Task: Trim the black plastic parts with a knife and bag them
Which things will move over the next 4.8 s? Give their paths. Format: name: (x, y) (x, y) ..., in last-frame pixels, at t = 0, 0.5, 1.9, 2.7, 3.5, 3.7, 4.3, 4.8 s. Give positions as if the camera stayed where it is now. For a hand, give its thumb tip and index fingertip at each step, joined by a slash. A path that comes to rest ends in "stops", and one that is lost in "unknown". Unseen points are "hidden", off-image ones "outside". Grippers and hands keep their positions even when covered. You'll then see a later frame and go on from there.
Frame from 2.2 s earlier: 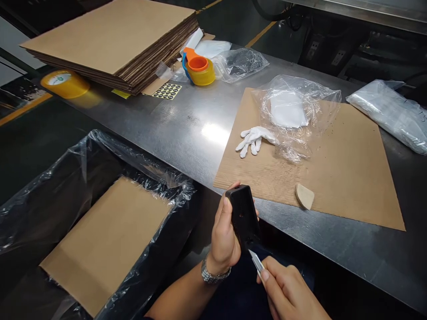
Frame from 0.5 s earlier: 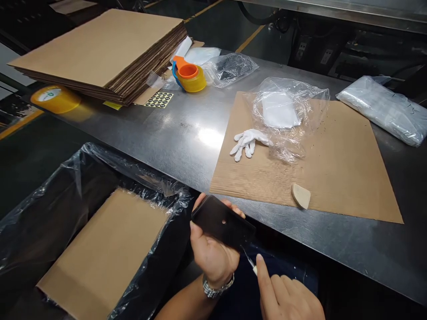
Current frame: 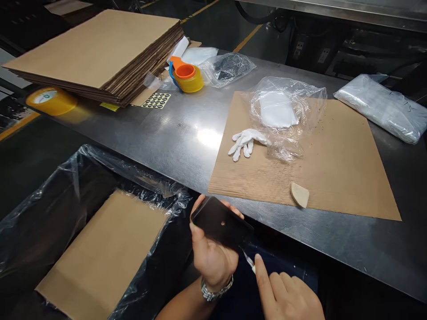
black plastic housing: (222, 225) (234, 222) (238, 225) (239, 226) (241, 226) (242, 226) (243, 226) (240, 222)
cream utility knife: (259, 276) (276, 261) (282, 270) (281, 271) (282, 271) (286, 266) (283, 264) (277, 264)
left hand: (196, 219)/(204, 198) (217, 202)/(233, 195) (222, 201)/(234, 190) (223, 203)/(235, 191) (229, 200)/(239, 191) (230, 200)/(240, 191) (232, 200)/(242, 192) (229, 198)/(238, 188)
right hand: (274, 279)/(258, 257) (285, 266)/(271, 244) (289, 276)/(273, 251) (287, 281)/(273, 253) (292, 272)/(275, 250) (292, 267)/(281, 254) (289, 264)/(277, 255) (270, 260)/(274, 281)

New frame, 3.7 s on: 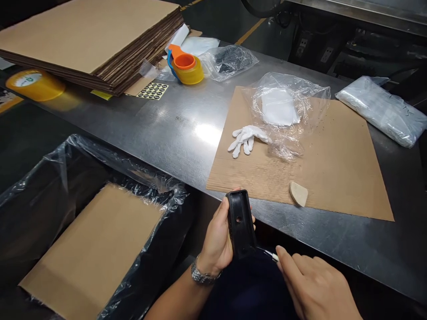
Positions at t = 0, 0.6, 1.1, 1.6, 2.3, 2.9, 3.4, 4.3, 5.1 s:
black plastic housing: (241, 224) (242, 224) (240, 220) (247, 219) (254, 223) (260, 238) (263, 247) (250, 220) (263, 240)
cream utility knife: (286, 264) (282, 262) (275, 262) (333, 208) (337, 207) stops
left hand: (230, 197)/(240, 189) (231, 197)/(242, 190) (229, 196)/(237, 186) (239, 196)/(254, 197) (249, 203)/(258, 197) (257, 210)/(280, 213) (259, 214)/(281, 221) (237, 200)/(254, 200) (259, 216)/(265, 204)
right hand: (291, 266)/(279, 252) (288, 263)/(276, 253) (268, 258)/(271, 279) (327, 205)/(323, 197) (264, 234)/(275, 248) (258, 261)/(252, 248) (262, 233)/(255, 235) (290, 220)/(284, 219) (273, 211)/(274, 232)

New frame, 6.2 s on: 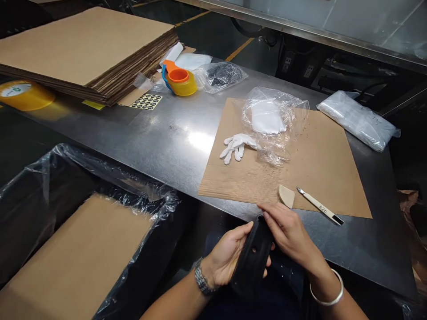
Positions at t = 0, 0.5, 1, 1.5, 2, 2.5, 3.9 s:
black plastic housing: (253, 256) (245, 223) (263, 225) (270, 225) (269, 227) (269, 228) (267, 225)
left hand: (253, 225)/(275, 251) (235, 202)/(256, 207) (254, 214)/(261, 199) (257, 235)/(266, 218) (257, 237)/(266, 218) (258, 236)/(267, 219) (256, 241)/(260, 222)
right hand: (264, 218)/(253, 212) (240, 270)/(227, 259) (261, 209)/(261, 197) (276, 207)/(277, 205) (273, 210)/(278, 205) (271, 212)/(279, 206) (277, 211)/(270, 205)

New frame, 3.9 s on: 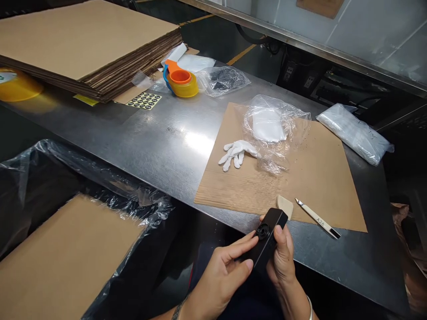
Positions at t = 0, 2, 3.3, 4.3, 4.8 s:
black plastic housing: (265, 239) (264, 191) (264, 191) (264, 195) (252, 230)
small clear plastic bag: hidden hidden (284, 134) (246, 176) (250, 186)
right hand: (277, 225)/(269, 218) (270, 130)/(270, 129) (290, 129)/(287, 132) (270, 199)/(271, 207) (268, 235)/(263, 238)

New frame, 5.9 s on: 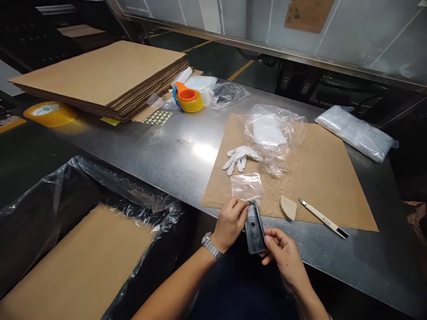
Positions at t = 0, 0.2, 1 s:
black plastic housing: (254, 228) (254, 229) (260, 214)
small clear plastic bag: (248, 192) (247, 193) (256, 208)
left hand: (246, 208)/(250, 207) (247, 208)/(250, 207) (256, 234)/(263, 233)
right hand: (264, 235)/(262, 235) (265, 235)/(263, 235) (267, 231)/(273, 216)

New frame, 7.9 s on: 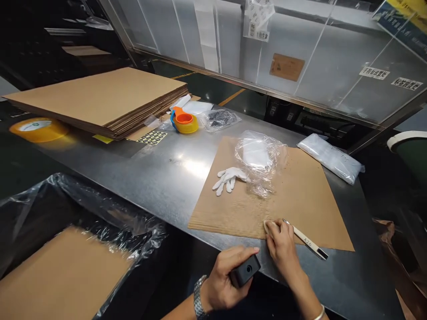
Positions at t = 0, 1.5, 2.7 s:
black plastic housing: (245, 270) (242, 277) (232, 268)
beige wedge-shaped pad: (269, 228) (255, 275) (249, 291)
left hand: (252, 275)/(263, 250) (241, 246)/(257, 245) (232, 234)/(246, 238)
right hand: (270, 234)/(266, 224) (259, 281)/(254, 257) (254, 305)/(244, 279)

